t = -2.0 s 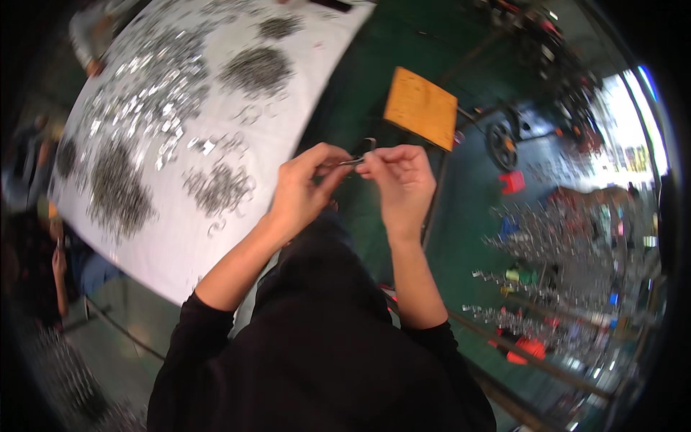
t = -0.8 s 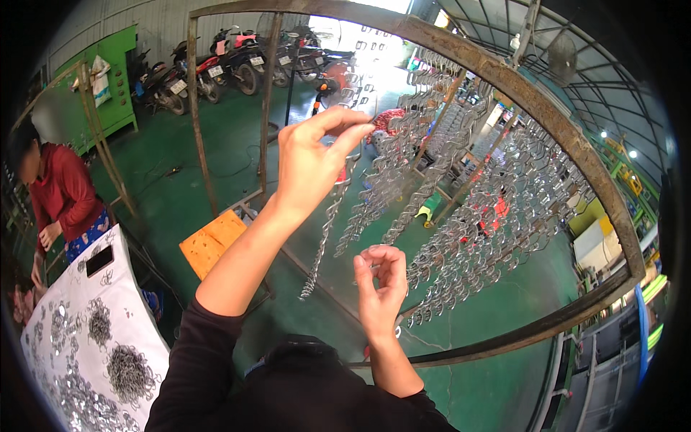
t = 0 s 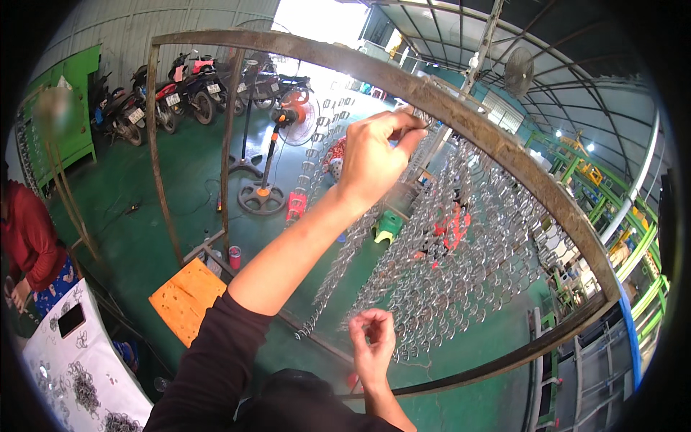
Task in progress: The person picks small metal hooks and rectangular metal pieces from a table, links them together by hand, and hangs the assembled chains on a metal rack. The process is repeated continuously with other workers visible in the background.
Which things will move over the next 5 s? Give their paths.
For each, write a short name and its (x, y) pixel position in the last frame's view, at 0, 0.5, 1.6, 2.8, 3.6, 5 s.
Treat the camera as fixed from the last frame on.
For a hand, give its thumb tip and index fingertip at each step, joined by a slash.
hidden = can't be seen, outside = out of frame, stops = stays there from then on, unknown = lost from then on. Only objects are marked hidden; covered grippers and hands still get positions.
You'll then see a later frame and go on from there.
long chain of metal hooks and buckles: (339, 265) (354, 236) (347, 264) (323, 277) hidden hidden
short chain of metal hooks and buckles: hidden hidden hidden (307, 321) (267, 398) hidden
left hand: (421, 133)/(420, 123) (413, 122)/(414, 111) (403, 106)/(393, 94) (306, 314)/(303, 311) outside/(244, 431) unknown
right hand: (351, 322)/(363, 315) (339, 312)/(348, 307) (347, 340)/(353, 337) (310, 318)/(312, 318) (275, 392)/(276, 390) unknown

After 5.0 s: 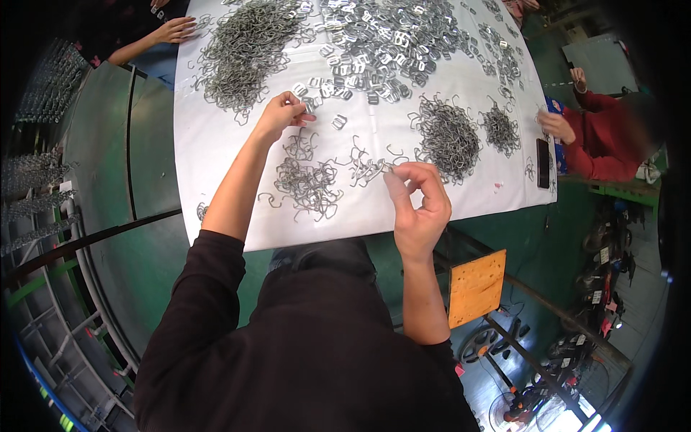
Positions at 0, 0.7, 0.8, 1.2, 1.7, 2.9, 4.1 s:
short chain of metal hooks and buckles: (387, 168) (329, 174) (324, 169) (306, 160) (286, 158) (340, 256) (350, 291)
rectangular metal buckle: (309, 106) (325, 147) (323, 153) (304, 156) (287, 156) hidden hidden
small metal hook: hidden hidden hidden hidden (399, 173) (355, 260) hidden
left hand: (306, 103)/(299, 106) (313, 154)/(316, 143) (312, 160)/(316, 148) (295, 163)/(299, 153) (275, 164)/(280, 153) (330, 255)/(333, 248) (352, 283)/(356, 279)
right hand: (387, 174)/(395, 173) (328, 178)/(335, 178) (325, 174)/(333, 175) (305, 171)/(313, 173) (397, 178)/(398, 176) (354, 266)/(375, 268) (352, 299)/(357, 309)

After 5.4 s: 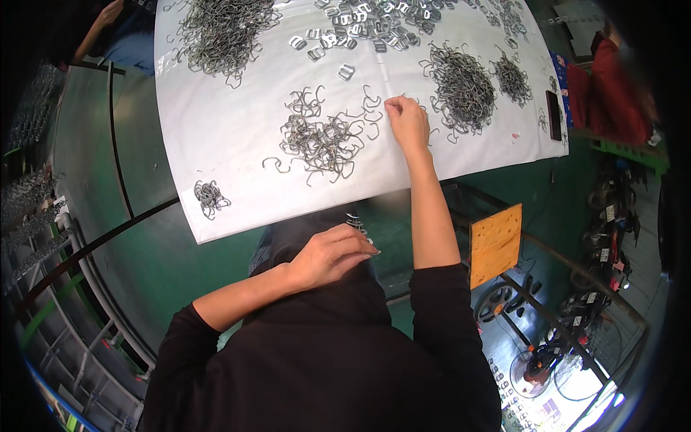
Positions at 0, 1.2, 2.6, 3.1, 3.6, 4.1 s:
short chain of metal hooks and buckles: (358, 228) (386, 242) (368, 247) (357, 226) (361, 231) (376, 238)
small metal hook: hidden hidden hidden (374, 107) (401, 175) (387, 235)
left hand: (365, 258)/(372, 251) (371, 218)/(377, 203) (360, 251)/(371, 246) (355, 243)/(366, 236) (358, 234)/(367, 229) (366, 238)/(373, 230)
right hand: (387, 106)/(389, 105) (396, 260)/(413, 272) (387, 150)/(389, 150) (374, 108)/(379, 108) (405, 179)/(413, 174) (384, 244)/(403, 250)

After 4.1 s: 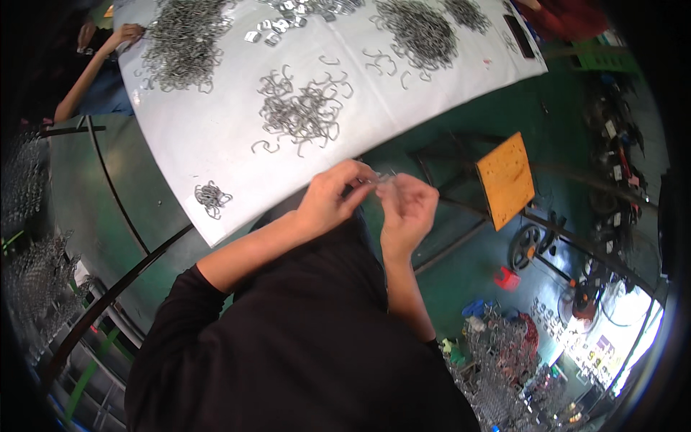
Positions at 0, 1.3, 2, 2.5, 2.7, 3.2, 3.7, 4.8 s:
short chain of metal hooks and buckles: (377, 181) (367, 180) (361, 182) (351, 183) (369, 177) (372, 172) (367, 168) (361, 171)
small metal hook: hidden hidden (321, 83) (383, 146) (390, 174) (400, 183) (389, 181) hidden
rectangular metal buckle: hidden hidden (253, 37) (253, 37) (253, 37) (253, 37) (267, 36) (375, 179)
left hand: (368, 186)/(371, 175) (372, 182)/(370, 174) (359, 190)/(361, 182) (360, 185)/(362, 175) (367, 182)/(368, 171) (290, 69)/(290, 64) (280, 45)/(268, 37) (366, 196)/(374, 186)
right hand: (387, 186)/(408, 186) (372, 194)/(389, 202) (323, 84)/(327, 81) (391, 150)/(401, 143) (395, 183)/(413, 179) (403, 190)/(420, 199) (388, 187)/(405, 194) (387, 91)/(402, 76)

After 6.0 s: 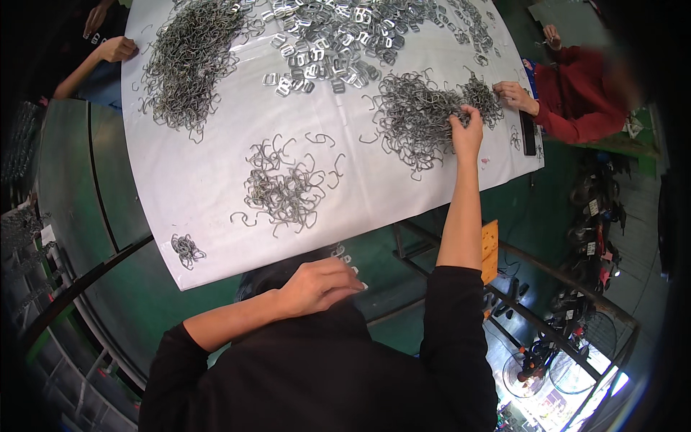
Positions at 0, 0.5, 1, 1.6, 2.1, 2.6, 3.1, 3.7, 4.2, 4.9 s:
short chain of metal hooks and buckles: (348, 262) (347, 264) (337, 265) (330, 266) (343, 290) (345, 278) (356, 275) (348, 266) (345, 277) (345, 261)
small metal hook: hidden hidden hidden (356, 153) (347, 150) (361, 291) (377, 295) (360, 278) hidden hidden
rectangular metal buckle: hidden hidden hidden hidden hidden hidden (284, 86) (308, 128) (354, 282) (354, 274)
left hand: (353, 292)/(359, 287) (355, 293)/(360, 288) (352, 297)/(356, 292) (345, 301)/(352, 297) (336, 296)/(344, 291) (343, 286)/(345, 278) (295, 107)/(290, 94) (302, 138)/(310, 123) (346, 279)/(357, 275) (341, 278)/(353, 273)
right hand: (452, 117)/(463, 106) (360, 139)/(371, 115) (360, 144)/(373, 125) (358, 159)/(361, 151) (347, 150)/(354, 147) (365, 298)/(377, 294) (375, 299)/(384, 311) (360, 282)/(367, 296) (350, 281)/(357, 291) (378, 149)/(379, 146)

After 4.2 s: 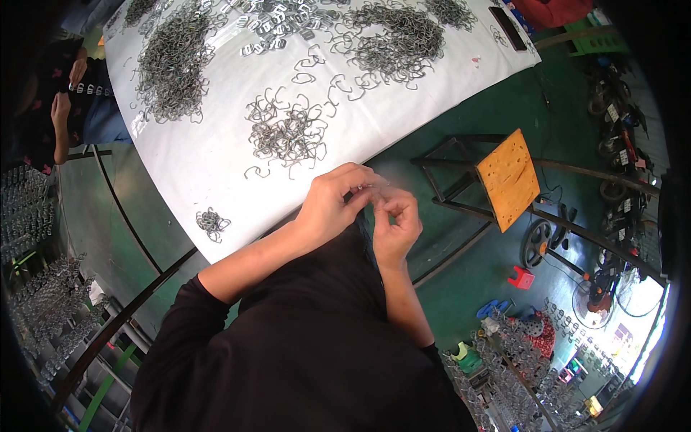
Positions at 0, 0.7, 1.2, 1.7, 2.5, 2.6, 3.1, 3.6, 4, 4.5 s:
short chain of metal hooks and buckles: (367, 191) (362, 174) (373, 180) (376, 176) (373, 174) (370, 174) (372, 181) (362, 174) (350, 174) (345, 180)
small metal hook: hidden (361, 67) (393, 148) (399, 186) (387, 182) (384, 180) hidden hidden hidden hidden
rectangular metal buckle: hidden hidden hidden (243, 47) (251, 54) (268, 70) (374, 168) (370, 166) (363, 165) (351, 178)
left hand: (368, 191)/(377, 181) (364, 194)/(374, 184) (369, 186)/(369, 176) (352, 153)/(354, 143) (258, 64)/(254, 58) (273, 79)/(271, 76) (371, 179)/(377, 169) (372, 202)/(378, 192) (377, 203)/(381, 194) (372, 209)/(376, 200)
right hand: (375, 196)/(385, 205) (367, 78)/(368, 75) (401, 155)/(413, 147) (398, 191)/(417, 195) (388, 189)/(402, 190) (385, 186)/(397, 190) (375, 187)/(387, 188) (348, 83)/(350, 74) (320, 105)/(314, 81) (320, 74)/(326, 74)

